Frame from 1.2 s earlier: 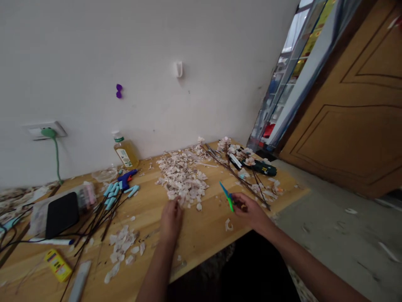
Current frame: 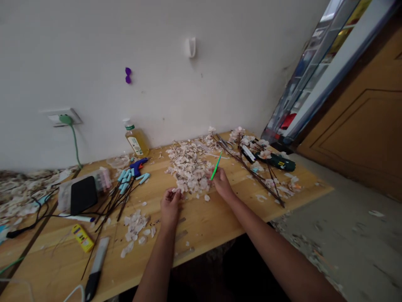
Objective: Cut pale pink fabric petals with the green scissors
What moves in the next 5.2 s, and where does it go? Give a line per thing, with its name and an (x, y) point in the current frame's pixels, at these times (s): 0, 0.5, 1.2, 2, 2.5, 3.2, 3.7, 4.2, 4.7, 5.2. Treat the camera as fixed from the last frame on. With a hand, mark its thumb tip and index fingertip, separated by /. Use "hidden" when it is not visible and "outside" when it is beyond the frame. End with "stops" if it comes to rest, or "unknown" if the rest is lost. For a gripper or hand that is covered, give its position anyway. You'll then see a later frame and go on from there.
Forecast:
green and blue scissors: (216, 168) (205, 200) (217, 198) (215, 202) (206, 199) (197, 204) stops
pale pink fabric petal: hidden hidden (208, 204) (207, 202) (191, 199) (186, 201) stops
left hand: (180, 191)/(178, 192) (184, 192)/(174, 186) (206, 205)/(201, 200) (207, 207)/(204, 197) (193, 201)/(188, 200) (192, 202)/(188, 200) stops
right hand: (212, 173)/(214, 170) (208, 211)/(206, 202) (211, 205)/(213, 201) (209, 206)/(211, 202) (205, 210)/(206, 200) (201, 216)/(201, 207) (203, 216)/(200, 207) stops

